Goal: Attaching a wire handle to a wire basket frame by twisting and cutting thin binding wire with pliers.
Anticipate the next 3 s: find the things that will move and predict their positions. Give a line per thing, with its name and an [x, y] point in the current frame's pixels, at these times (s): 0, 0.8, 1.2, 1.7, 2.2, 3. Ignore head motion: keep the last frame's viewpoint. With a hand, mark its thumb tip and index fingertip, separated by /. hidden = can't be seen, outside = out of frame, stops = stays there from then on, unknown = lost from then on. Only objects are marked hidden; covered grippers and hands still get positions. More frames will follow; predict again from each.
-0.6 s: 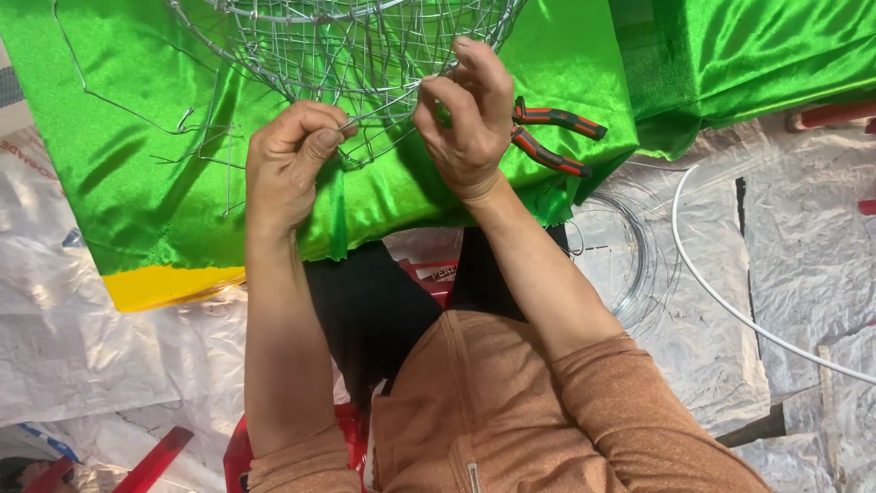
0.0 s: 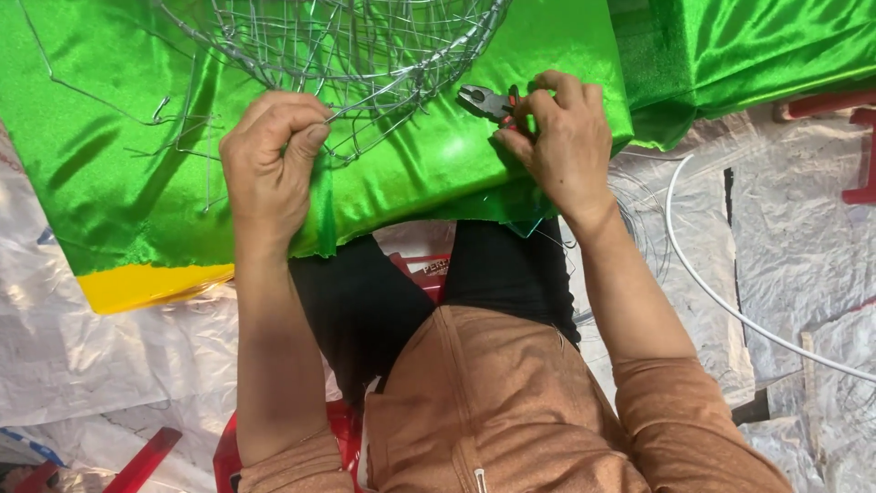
red-handled pliers: [512, 112] [557, 190] [484, 182] [478, 146] [467, 147] [464, 143]
thin binding wire strands: [359, 104] [388, 132] [381, 125] [387, 139] stops
left hand: [327, 122]/[331, 122] [343, 157]/[360, 165] [330, 146]/[341, 179] [351, 169]/[367, 195] [350, 171]/[361, 201] [356, 173]/[359, 198]
right hand: [499, 134]/[527, 120] [574, 219]/[541, 194] [498, 246]/[492, 225] [501, 211]/[447, 172] [495, 215]/[454, 188] [504, 205]/[490, 186]

